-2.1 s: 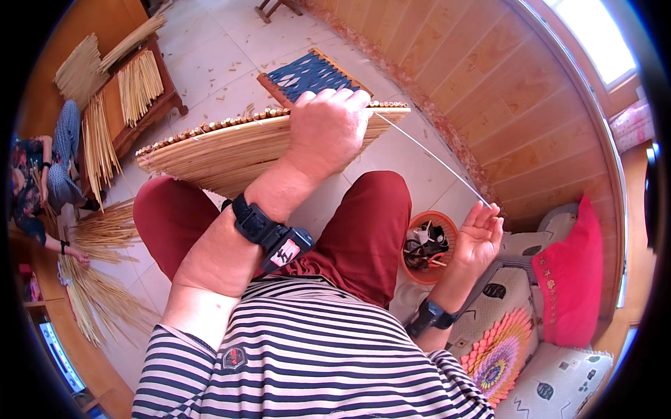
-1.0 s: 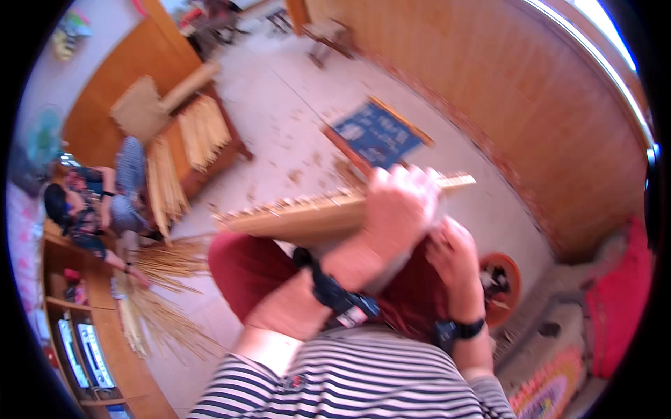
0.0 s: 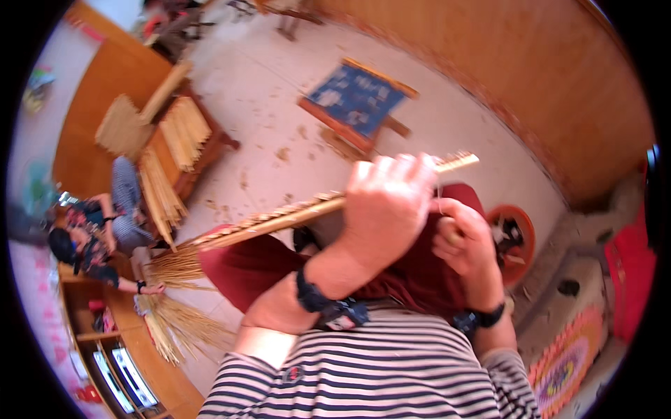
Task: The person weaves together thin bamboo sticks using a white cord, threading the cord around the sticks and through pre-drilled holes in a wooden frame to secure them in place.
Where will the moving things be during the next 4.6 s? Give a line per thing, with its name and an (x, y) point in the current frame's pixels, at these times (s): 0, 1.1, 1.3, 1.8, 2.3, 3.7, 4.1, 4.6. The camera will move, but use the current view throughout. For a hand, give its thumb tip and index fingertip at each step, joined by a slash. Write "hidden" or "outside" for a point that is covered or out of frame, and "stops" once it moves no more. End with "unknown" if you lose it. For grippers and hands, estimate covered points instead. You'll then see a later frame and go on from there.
woven bamboo stick panel: (330, 205) (392, 194) (387, 200) (382, 208) (379, 213) (337, 214) (320, 222) (300, 166)
white cord: (439, 199) (469, 227) (470, 228) (473, 226) (466, 228) (478, 231) (476, 233) (433, 150)
metal needle: hidden (433, 239) (438, 240) (438, 243) (438, 240) (440, 243) (434, 215) (422, 175)
left hand: (425, 179)/(425, 162) (416, 228)/(427, 200) (412, 217)/(420, 190) (430, 207)/(429, 201) (383, 124)/(381, 109) (448, 214)/(443, 219) (429, 220)/(427, 173) (412, 134)/(411, 122)
right hand: (458, 207)/(430, 207) (465, 236)/(459, 267) (472, 235)/(464, 264) (477, 233)/(465, 262) (477, 233)/(467, 261) (476, 234)/(462, 259) (471, 229)/(461, 253) (478, 152)/(472, 175)

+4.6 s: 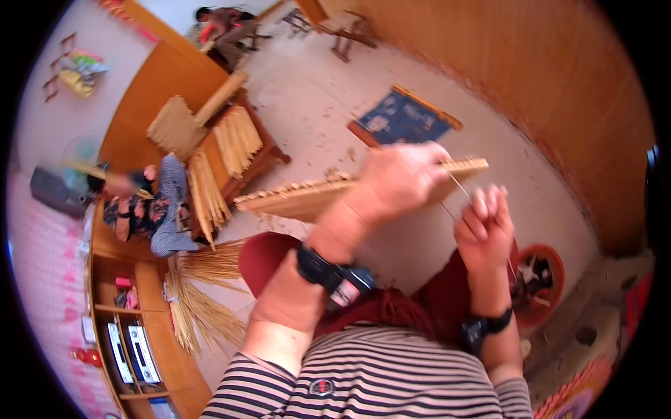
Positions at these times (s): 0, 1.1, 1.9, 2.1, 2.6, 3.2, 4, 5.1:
woven bamboo stick panel: (335, 195) (388, 186) (376, 179) (378, 172) (372, 165) (372, 163) (394, 188) (390, 176)
white cord: (459, 186) (463, 170) (464, 174) (463, 174) (432, 134) (422, 130) (484, 218) (459, 190)
metal needle: (448, 211) hidden hidden hidden hidden hidden (463, 242) (456, 200)
left hand: (438, 171)/(439, 159) (418, 141)/(422, 127) (408, 131)/(416, 116) (407, 126)/(415, 117) (401, 117)/(405, 110) (396, 114)/(403, 107) (416, 191)/(428, 175) (415, 164)/(427, 149)
right hand: (503, 190)/(495, 212) (488, 197)/(477, 198) (539, 253)/(536, 241) (529, 233)/(525, 219) (445, 149)/(443, 150) (426, 145)/(423, 128) (480, 248)/(474, 241) (464, 216)/(466, 217)

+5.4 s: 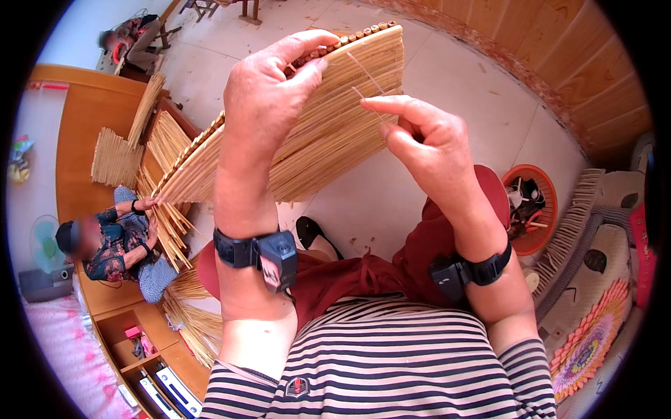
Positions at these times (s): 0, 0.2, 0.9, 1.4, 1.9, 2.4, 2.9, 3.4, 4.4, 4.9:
woven bamboo stick panel: (306, 134) (299, 130) (301, 127) (302, 125) (304, 126) (308, 126) (321, 148) (318, 163) (317, 166) (320, 181)
white cord: (369, 75) (357, 61) (355, 78) (356, 79) (358, 80) (359, 81) (371, 90) (397, 127) (506, 243) (508, 248)
metal needle: (359, 94) (348, 72) (347, 64) (347, 65) (348, 64) (351, 67) (365, 83) (391, 114) (395, 117) (389, 90)
right hand: (388, 130)/(371, 108) (372, 103)/(360, 84) (362, 97)/(349, 63) (364, 98)/(349, 65) (366, 95)/(350, 64) (367, 98)/(349, 67) (383, 105)/(365, 83) (405, 149)/(389, 112) (407, 141)/(395, 124) (411, 130)/(405, 124)

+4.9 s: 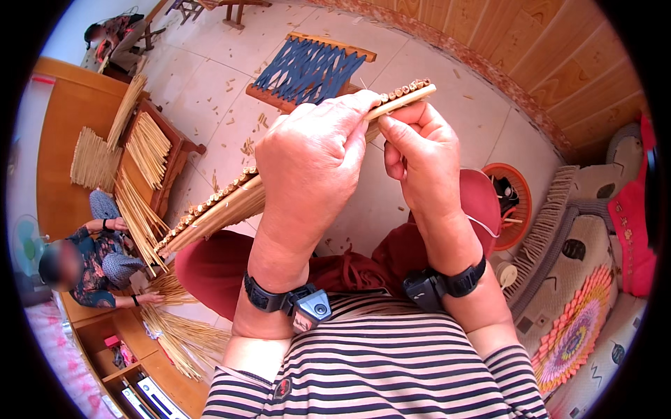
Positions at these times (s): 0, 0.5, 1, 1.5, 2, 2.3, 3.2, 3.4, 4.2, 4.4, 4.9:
woven bamboo stick panel: (299, 166) (334, 193) (328, 196) (290, 228) (260, 240) (265, 254) (287, 219) (286, 215) (285, 244) (289, 242) (321, 249)
white cord: (482, 225) (443, 229) (423, 225) (453, 208) (418, 220) (328, 298) (345, 250) (342, 256) (430, 197) (438, 213) (380, 240)
metal needle: (364, 84) hidden hidden hidden hidden hidden (348, 190) hidden hidden hidden hidden
left hand: (355, 121)/(368, 96) (364, 228)/(372, 201) (357, 239)/(368, 210) (339, 269)/(344, 255) (317, 281)/(318, 267) (317, 279)/(320, 266) (318, 230)/(329, 217) (317, 231)/(331, 219) (317, 276)/(325, 264) (315, 282)/(319, 265) (317, 276)/(324, 260)
right hand: (383, 120)/(378, 116) (504, 163)/(493, 148) (441, 187)/(420, 176) (360, 251)/(356, 244) (326, 262)/(332, 258) (330, 256)/(333, 253) (351, 169)/(346, 182) (341, 192)/(336, 206) (525, 123)/(522, 123) (550, 156)/(545, 151) (402, 232)/(387, 226)

